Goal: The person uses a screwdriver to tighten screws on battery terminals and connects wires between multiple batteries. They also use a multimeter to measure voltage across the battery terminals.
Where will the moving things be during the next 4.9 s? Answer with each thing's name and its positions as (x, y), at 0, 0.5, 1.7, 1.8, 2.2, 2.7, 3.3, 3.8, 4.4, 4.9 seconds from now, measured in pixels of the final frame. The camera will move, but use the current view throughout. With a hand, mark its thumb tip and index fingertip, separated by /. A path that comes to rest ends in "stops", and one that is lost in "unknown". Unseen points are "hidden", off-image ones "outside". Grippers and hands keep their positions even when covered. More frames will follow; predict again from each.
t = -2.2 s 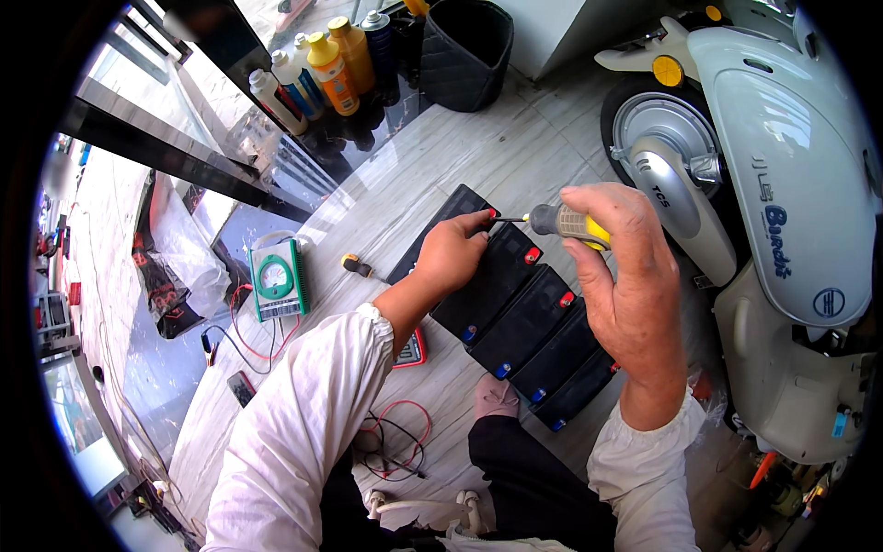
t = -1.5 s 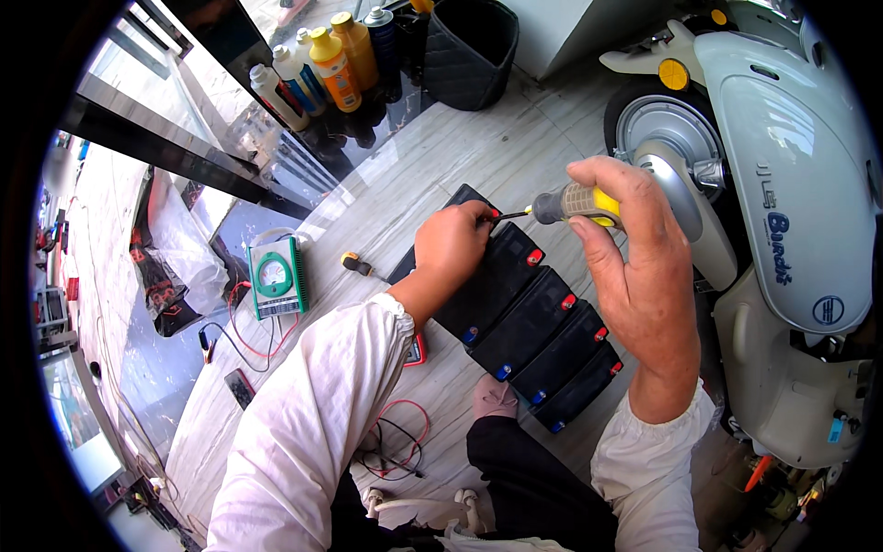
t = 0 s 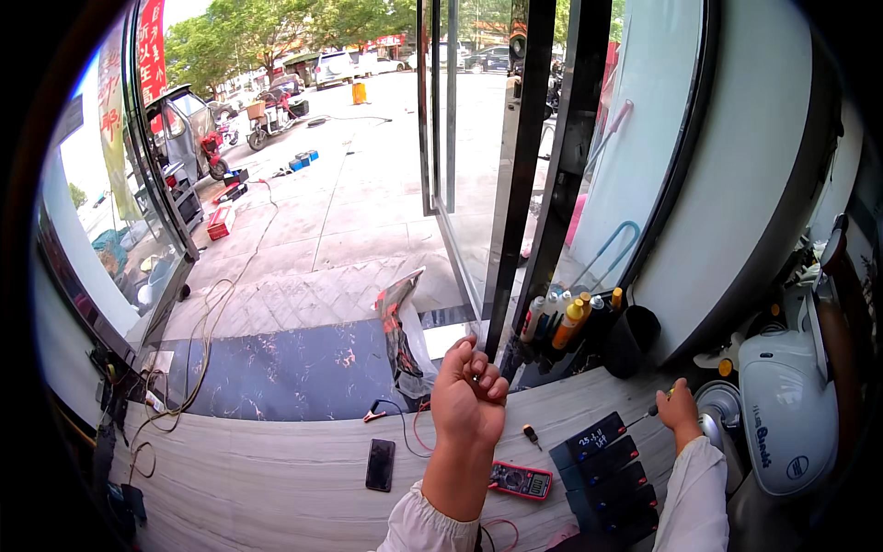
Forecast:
left hand: (465, 346)/(470, 341) (269, 345)/(275, 338) (295, 322)/(301, 321) (297, 322)/(302, 321) (303, 321)/(308, 318) (311, 319)/(315, 317) (317, 317)/(325, 314) (317, 316)/(327, 315) (330, 315)/(341, 313) (330, 314)/(340, 311)

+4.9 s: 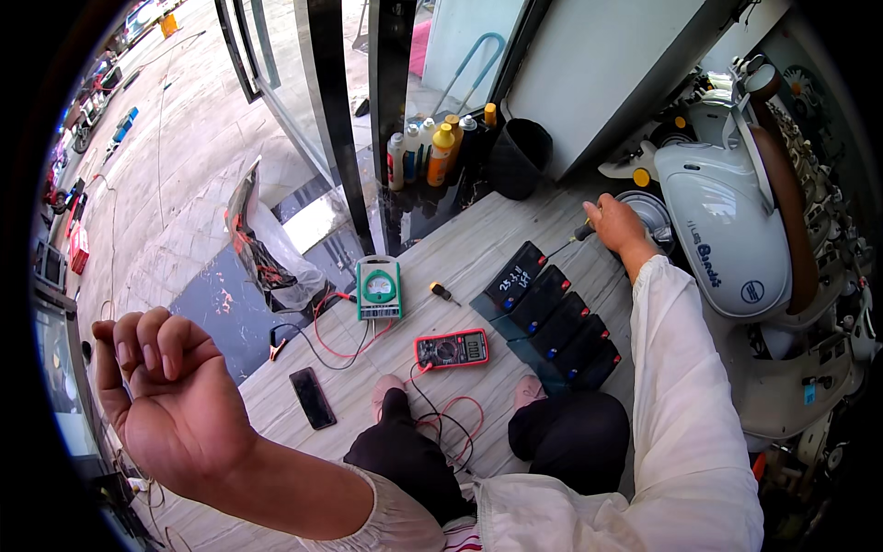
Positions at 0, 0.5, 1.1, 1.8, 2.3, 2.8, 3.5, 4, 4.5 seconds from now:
yellow and gray long screwdriver: (579, 235) (584, 232) (601, 236) (610, 270) stops
left hand: (100, 337)/(105, 323) (103, 336)/(108, 318) (102, 337)/(107, 325) (109, 326)/(114, 311) (128, 311)/(133, 294) (307, 204)/(319, 173) (324, 191)/(342, 176) (298, 199)/(311, 183) (293, 225)/(346, 173)
right hand: (592, 213)/(605, 209) (590, 209)/(603, 207) (619, 214)/(637, 219) (625, 252)/(643, 254) (625, 255)/(643, 255) (632, 260)/(648, 259) (625, 263)/(641, 263) (624, 264)/(640, 261) (627, 259)/(637, 250)

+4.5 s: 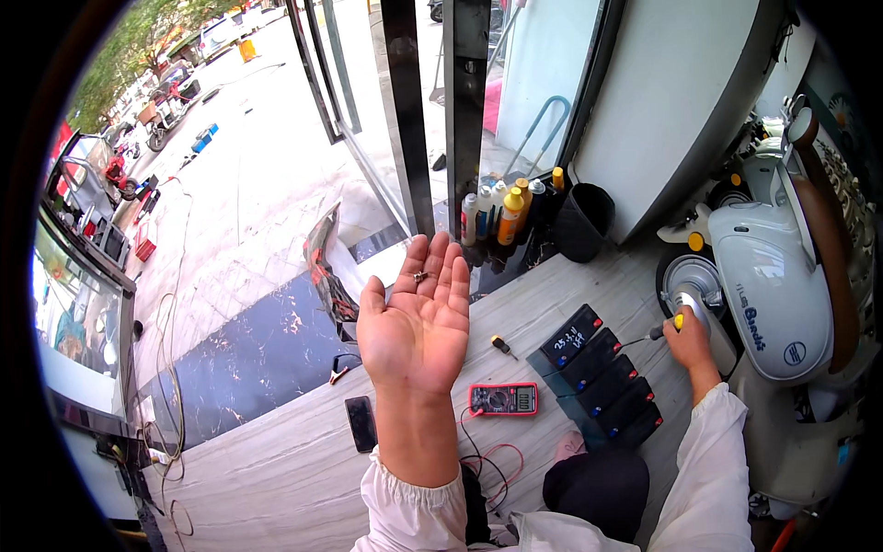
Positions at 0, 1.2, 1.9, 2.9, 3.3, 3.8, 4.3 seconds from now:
small silver terminal screw: (421, 276) (416, 287) (404, 282) (394, 282) (383, 274) (366, 261) (375, 258)
left hand: (376, 276)/(423, 239) (362, 281)/(421, 256) (355, 277)/(409, 252) (359, 275)/(396, 249) (370, 268)/(388, 244) (353, 262)/(368, 244) (366, 259)/(377, 238)

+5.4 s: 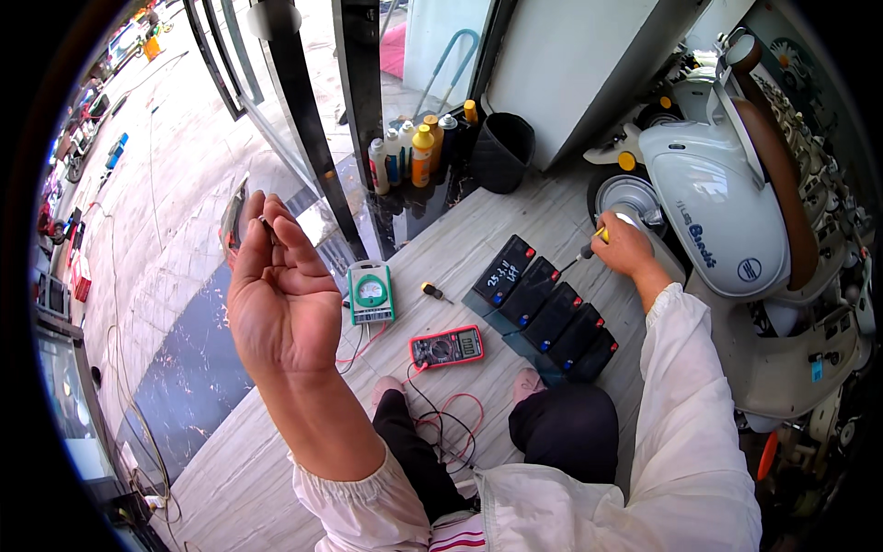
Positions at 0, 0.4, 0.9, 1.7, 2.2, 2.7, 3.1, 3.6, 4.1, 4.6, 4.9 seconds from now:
yellow and gray long screwdriver: (584, 253) (588, 253) (586, 254) (593, 255) (584, 255) (584, 256) (593, 254) (596, 286) (551, 512) outside outside
small silver terminal screw: (263, 222) (269, 220) (267, 220) (274, 219) (272, 219) (269, 220) (285, 214) (400, 237) (418, 460) hidden hidden
small silver terminal screw: (556, 275) (560, 275) (556, 275) (562, 275) (555, 275) (554, 276) (552, 269) (456, 270) hidden hidden hidden
right hand: (595, 238)/(606, 226) (595, 239)/(606, 227) (594, 237)/(607, 229) (595, 237)/(608, 228) (595, 238)/(610, 229) (599, 247)/(606, 233) (624, 248)/(625, 231) (675, 288)/(660, 275) (614, 516)/(605, 512) outside outside

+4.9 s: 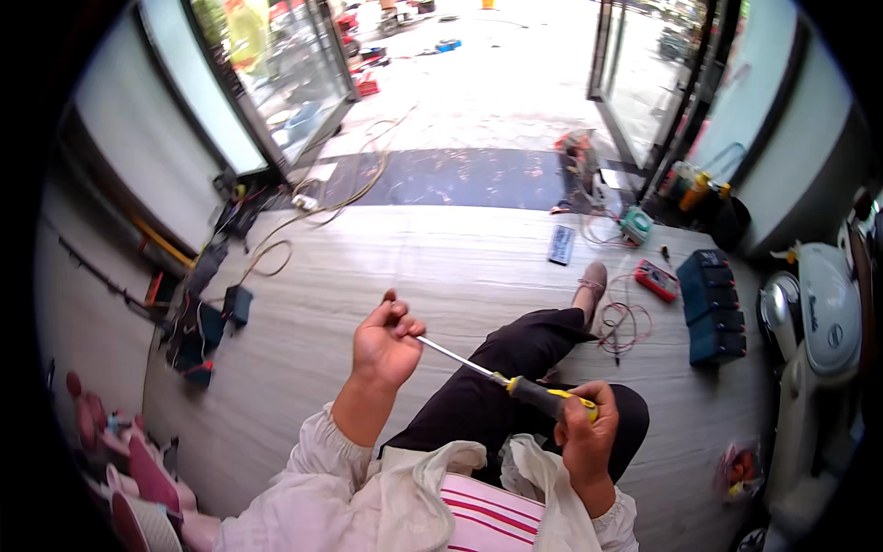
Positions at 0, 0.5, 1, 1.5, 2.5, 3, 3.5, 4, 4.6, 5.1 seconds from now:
yellow and gray long screwdriver: (505, 382) (422, 372) (355, 306) (319, 305) (219, 355) (204, 351) (185, 371) (173, 342) (165, 345) (201, 367)
small silver terminal screw: hidden hidden (233, 359) (208, 349) (181, 385) (170, 373) (157, 386) (139, 354) (150, 355) (176, 371)
small silver terminal screw: hidden hidden hidden hidden (188, 394) (174, 391) (161, 389) (145, 356) hidden hidden
left hand: (384, 300)/(386, 292) (307, 343)/(304, 336) (234, 357)/(231, 353) (205, 353)/(207, 350) (179, 390)/(178, 382) (167, 377)/(169, 370) (155, 390)/(156, 382) (136, 358)/(138, 352) (147, 356)/(151, 353) (174, 373)/(176, 369)
right hand: (568, 399)/(572, 397) (479, 359)/(485, 362) (379, 266)/(381, 284) (344, 270)/(340, 289) (218, 312)/(228, 320) (203, 315)/(213, 321) (178, 349)/(190, 339) (177, 326)/(185, 320) (170, 337)/(175, 339) (202, 362)/(207, 363)

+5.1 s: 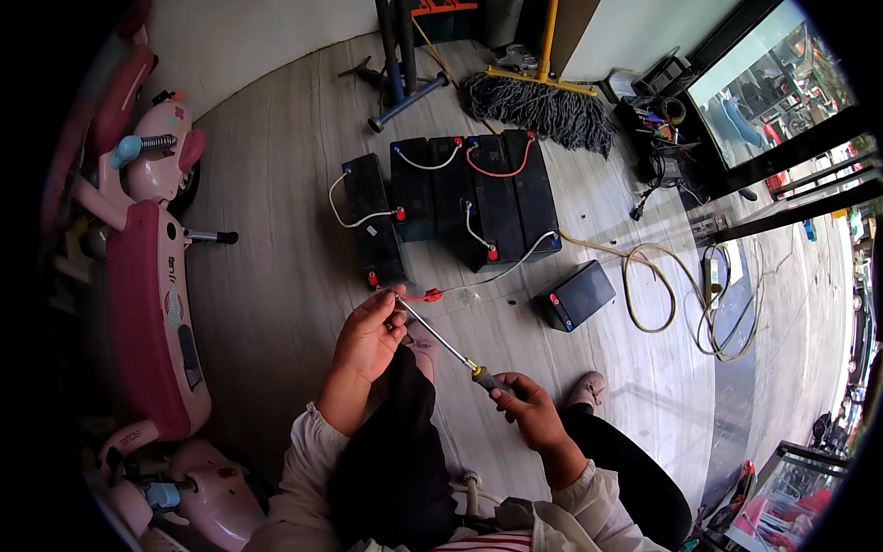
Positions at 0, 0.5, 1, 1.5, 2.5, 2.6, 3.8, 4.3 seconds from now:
yellow and gray long screwdriver: (469, 364) (477, 333) (485, 322) (478, 310) (431, 282) (429, 280) (355, 263) (346, 258)
small silver terminal screw: (397, 297) (405, 270) (409, 269) (392, 275) (358, 270) (355, 270) (320, 276) (318, 277)
red and white wire with red connector: (432, 294) (432, 294) (432, 294) (427, 309) (431, 314) (431, 315) (435, 319) (429, 310)
left hand: (388, 297)/(401, 288) (392, 271)/(409, 265) (396, 300)/(396, 296) (387, 282)/(395, 280) (392, 283)/(394, 278) (392, 283)/(394, 278) (390, 276)/(397, 289) (391, 278)/(386, 288)
right hand: (494, 395)/(492, 384) (499, 358)/(498, 349) (507, 345)/(508, 332) (506, 331)/(509, 317) (470, 306)/(468, 275) (468, 305)/(463, 273) (388, 264)/(376, 253) (374, 264)/(360, 242)

